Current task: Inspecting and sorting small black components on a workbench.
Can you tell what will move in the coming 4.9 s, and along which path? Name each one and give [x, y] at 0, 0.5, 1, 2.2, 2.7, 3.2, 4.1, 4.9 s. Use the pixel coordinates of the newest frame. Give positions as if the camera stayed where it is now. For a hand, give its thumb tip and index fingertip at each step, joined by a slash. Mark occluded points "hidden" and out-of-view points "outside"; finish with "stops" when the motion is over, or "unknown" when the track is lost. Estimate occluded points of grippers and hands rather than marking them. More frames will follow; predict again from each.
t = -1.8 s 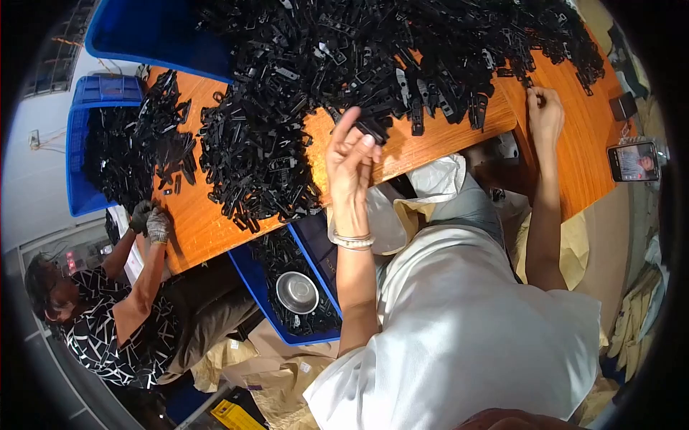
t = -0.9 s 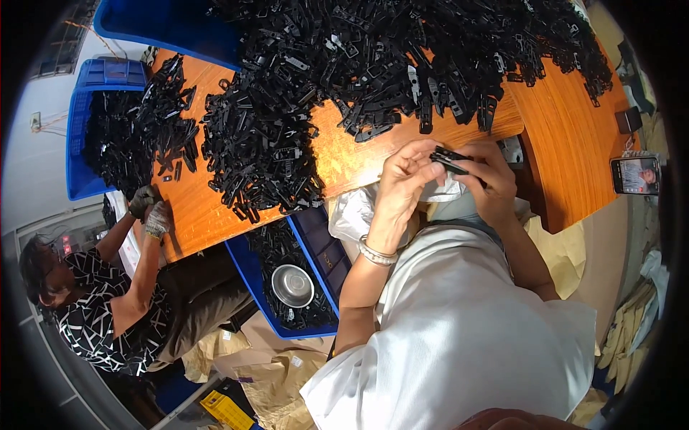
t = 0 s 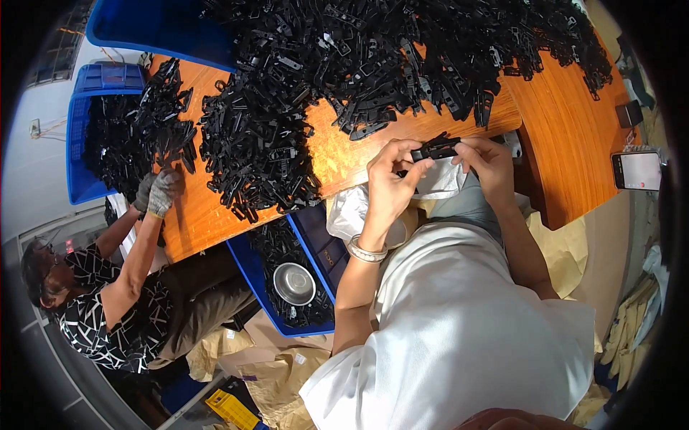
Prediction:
black plastic latch frame: [441, 152] [435, 154] [458, 135] [450, 143] [451, 148] [443, 150] [427, 175] hidden
long black latch cover: hidden hidden hidden hidden [389, 88] [436, 134] hidden hidden
left hand: [428, 162]/[418, 147] [445, 157]/[443, 160] [462, 139]/[456, 144] [402, 15]/[396, 15] [382, 60]/[380, 63] [443, 160]/[439, 132] [303, 103]/[301, 96] [326, 123]/[319, 117]
right hand: [460, 147]/[454, 147] [453, 161]/[454, 155] [474, 144]/[465, 136] [466, 147]/[460, 140] [469, 151]/[464, 140] [462, 157]/[460, 138] [444, 171]/[437, 160] [523, 92]/[523, 86]

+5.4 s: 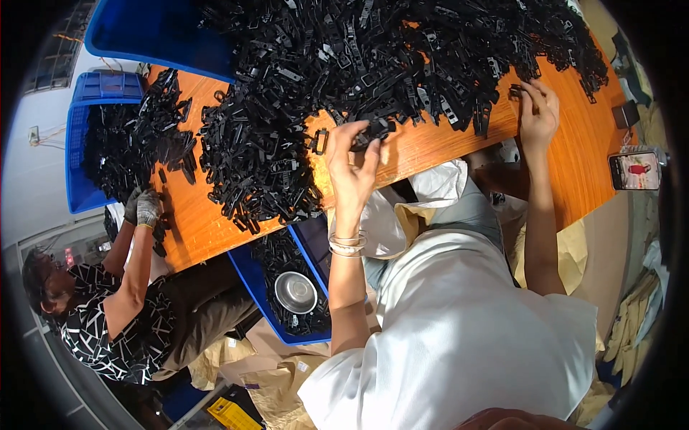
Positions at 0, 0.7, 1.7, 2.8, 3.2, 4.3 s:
black plastic latch frame: [368, 135] [425, 156] [438, 167] [435, 158] [425, 165] [418, 172]
small black slotted lever: [517, 91] [429, 150] hidden hidden hidden hidden
flat black latch plate: hidden hidden hidden [380, 143] [412, 160] hidden
left hand: [375, 141]/[365, 123] [431, 171]/[423, 146] [423, 176]/[421, 174] [370, 154]/[365, 143] [398, 162]/[405, 152] [427, 172]/[424, 174]
right hand: [528, 89]/[526, 80] [446, 146]/[437, 138] [453, 152]/[449, 167] [449, 154]/[445, 164] [440, 163]/[436, 166] [438, 175]/[438, 165]

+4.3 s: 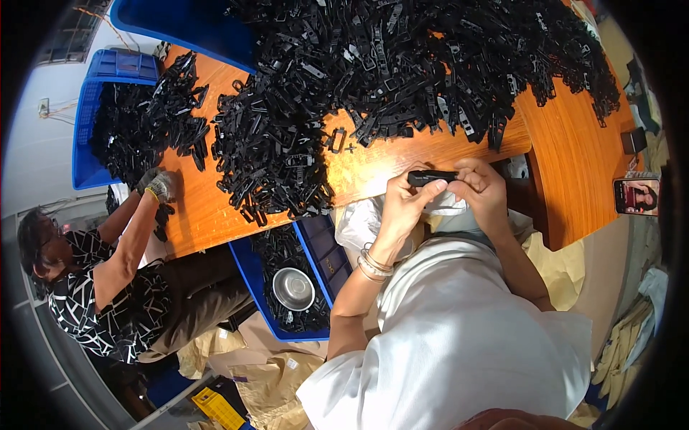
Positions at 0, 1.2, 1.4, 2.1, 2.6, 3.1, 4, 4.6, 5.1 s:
black plastic latch frame: [433, 178] [461, 164] [459, 166] [452, 157] [453, 160] [442, 172] hidden hidden hidden
long black latch cover: hidden hidden hidden [387, 76] [438, 143] [439, 165] hidden hidden hidden
black plastic latch frame: [337, 140] [337, 140] [337, 140] [337, 140] [337, 140] [337, 140] [336, 132] [394, 144] [447, 162]
small black slotted lever: hidden hidden hidden hidden hidden hidden hidden [541, 114] [474, 158]
left hand: [441, 179]/[438, 181] [393, 37]/[382, 29] [362, 23]/[355, 23] [404, 81]/[383, 69] [436, 150]/[439, 139] [442, 186]/[440, 158] [343, 139]/[335, 140] [402, 156]/[398, 133] [448, 178]/[447, 149]
right hand: [451, 184]/[452, 174] [478, 166]/[469, 161] [477, 168]/[469, 163] [471, 161]/[462, 155] [465, 164]/[461, 148] [461, 175]/[455, 151] [528, 121]/[531, 119] [544, 122]/[552, 114] [495, 168]/[491, 157]

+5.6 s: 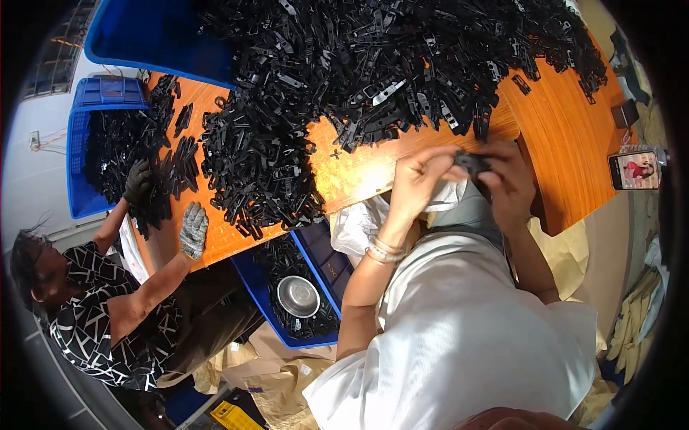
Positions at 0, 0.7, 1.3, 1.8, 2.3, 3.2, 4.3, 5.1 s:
black plastic latch frame: [470, 162] [465, 153] [478, 158] [479, 161] [463, 160] [453, 164] [437, 160] [420, 181]
long black latch cover: hidden hidden hidden hidden hidden hidden [417, 133] [416, 180]
left hand: [452, 163]/[454, 149] [439, 131]/[429, 138] [458, 144]/[458, 140] [440, 152]/[441, 153] [453, 156]/[458, 172] [345, 16]/[339, 12] [411, 140]/[418, 132] [425, 192]/[419, 170]
right hand: [481, 170]/[480, 160] [476, 155]/[473, 149] [487, 162]/[485, 157] [491, 162]/[487, 157] [476, 167]/[475, 161] [471, 165]/[465, 156] [457, 161]/[452, 143] [445, 179]/[436, 161]

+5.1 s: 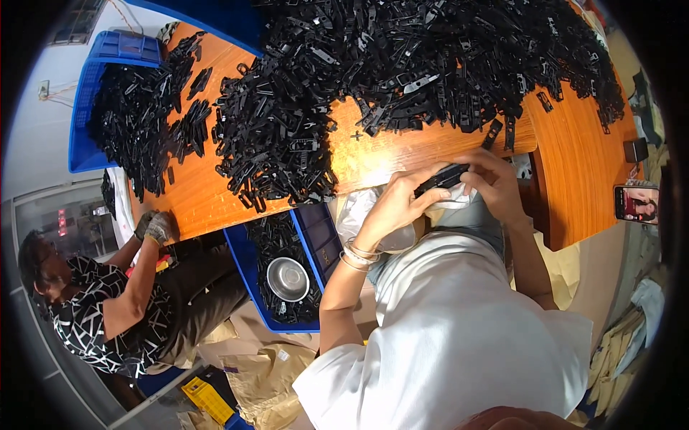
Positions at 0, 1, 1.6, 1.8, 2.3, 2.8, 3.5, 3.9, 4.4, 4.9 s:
black plastic latch frame: hidden hidden [420, 112] [454, 153] [467, 215] [512, 176] [507, 161] [483, 162] [472, 159] [460, 166]
small black slotted lever: [545, 101] [545, 101] [542, 109] [510, 134] hidden hidden hidden hidden hidden hidden
flat black latch plate: [492, 134] [492, 134] [492, 134] [492, 134] [492, 134] [492, 134] [497, 155] [483, 160] hidden hidden
left hand: [444, 190]/[441, 167] [331, 76]/[328, 69] [422, 119]/[411, 98] [461, 168]/[459, 140] [448, 232]/[475, 213] [491, 171]/[494, 167] [484, 165]/[487, 161] [487, 171]/[484, 169] [445, 155]/[446, 155] [322, 107]/[313, 117]
right hand: [465, 181]/[459, 162] [460, 189]/[455, 182] [540, 111]/[544, 109] [514, 143]/[511, 137] [482, 196]/[477, 205] [524, 188]/[526, 177] [525, 161]/[516, 162] [503, 171]/[503, 163] [488, 159]/[482, 149] [479, 167]/[474, 159]

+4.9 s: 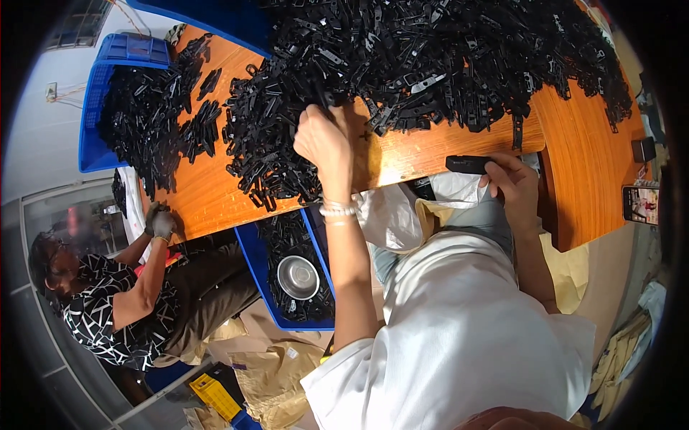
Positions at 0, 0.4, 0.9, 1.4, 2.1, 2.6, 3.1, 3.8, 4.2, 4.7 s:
black plastic latch frame: [469, 164] [451, 167] [454, 175] [451, 172] hidden hidden hidden hidden hidden hidden
long black latch cover: [321, 102] [434, 147] [443, 164] [448, 167] hidden hidden hidden hidden hidden hidden
black plastic latch frame: hidden hidden hidden hidden hidden hidden [440, 126] [446, 137] [442, 140] [435, 147]
small black slotted lever: hidden hidden hidden hidden hidden hidden [558, 119] [559, 113] [562, 107] [561, 103]
left hand: [331, 107]/[322, 117] [418, 170]/[423, 145] [444, 190]/[441, 159] [447, 188]/[447, 167] [333, 107]/[334, 95] [390, 112]/[386, 103] [443, 138]/[439, 131] [447, 147]/[444, 140] [442, 152]/[439, 145] [436, 157]/[432, 151]
right hand: [488, 165]/[482, 157] [472, 164]/[467, 149] [472, 169]/[471, 140] [470, 176]/[466, 153] [527, 137]/[526, 136] [535, 76]/[543, 65] [561, 124]/[567, 118] [565, 111]/[568, 109] [569, 107]/[572, 106] [567, 104]/[570, 101]

